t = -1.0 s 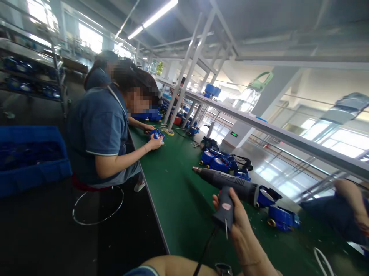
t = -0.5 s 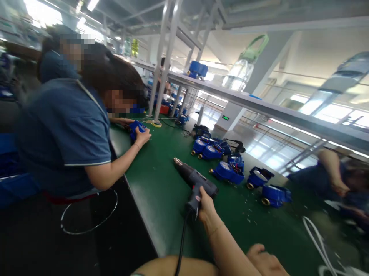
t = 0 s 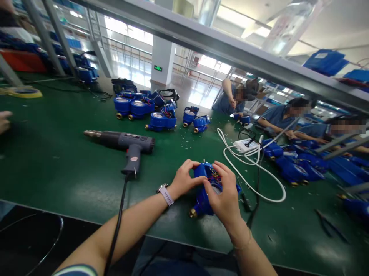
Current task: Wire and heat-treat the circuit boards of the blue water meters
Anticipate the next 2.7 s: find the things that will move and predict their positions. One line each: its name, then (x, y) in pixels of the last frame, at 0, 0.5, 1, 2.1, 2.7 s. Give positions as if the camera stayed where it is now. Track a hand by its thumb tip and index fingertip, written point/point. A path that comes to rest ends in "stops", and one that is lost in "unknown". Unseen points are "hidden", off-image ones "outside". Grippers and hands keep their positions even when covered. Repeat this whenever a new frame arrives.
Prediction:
blue water meter with wired circuit board: (208, 192) (211, 194) (214, 193) stops
left hand: (207, 175)/(201, 167) (207, 181)/(200, 168) (203, 175)/(198, 167) (202, 175)/(198, 168) (201, 171)/(197, 167)
right hand: (205, 181)/(209, 167) (209, 172)/(209, 173) (216, 175)/(215, 178) (214, 172)/(212, 177) (226, 174)/(224, 177)

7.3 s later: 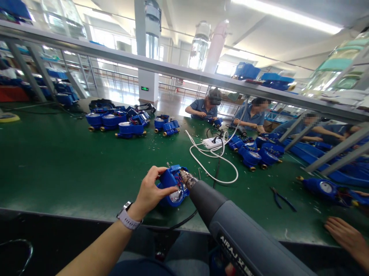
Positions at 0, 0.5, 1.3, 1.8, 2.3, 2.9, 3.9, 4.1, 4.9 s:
dark grey heat gun: hidden (307, 243) (284, 201) (274, 182) stops
left hand: (176, 186)/(168, 171) (175, 186)/(166, 172) (175, 186)/(167, 171) (175, 190)/(168, 174) (173, 189)/(167, 173) (170, 187)/(165, 172) (164, 184)/(160, 169) (163, 180)/(160, 168) (162, 176)/(159, 166)

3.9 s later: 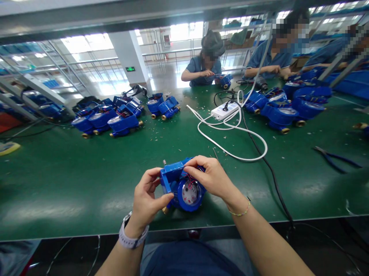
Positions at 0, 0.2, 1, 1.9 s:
left hand: (173, 192)/(163, 172) (169, 190)/(164, 169) (169, 180)/(163, 167) (158, 176)/(161, 164)
right hand: (185, 168)/(183, 172) (188, 166)/(186, 171) (184, 167)/(178, 170) (229, 162)/(224, 161)

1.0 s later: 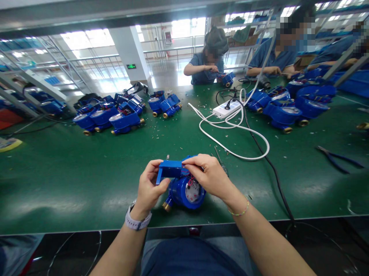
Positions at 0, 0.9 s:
left hand: (171, 177)/(165, 164) (161, 173)/(163, 162)
right hand: (186, 165)/(180, 167) (231, 160)/(226, 159)

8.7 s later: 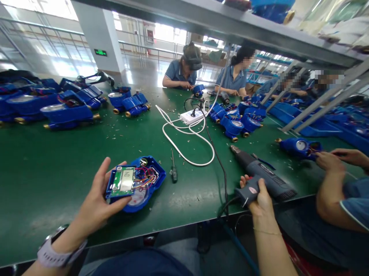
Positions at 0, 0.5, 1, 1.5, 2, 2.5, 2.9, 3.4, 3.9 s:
dark grey heat gun: (262, 175) (254, 170) (240, 166) stops
blue water meter with wired circuit board: (138, 184) (147, 168) (144, 170) (133, 170) (131, 172) stops
left hand: (131, 191)/(111, 157) (135, 176)/(133, 140) (135, 180)/(125, 143) (114, 177)/(109, 156) (121, 190)/(123, 190) (114, 188)/(119, 193) (117, 190)/(121, 194) (118, 189)/(120, 198) (121, 193)/(124, 198)
right hand: (259, 180)/(251, 178) (242, 185)/(252, 180) (194, 179)/(194, 168) (132, 190)/(126, 189) (125, 197)/(120, 199) (124, 192)/(121, 197) (123, 196)/(118, 201) (126, 192)/(125, 195) (124, 194)/(122, 198)

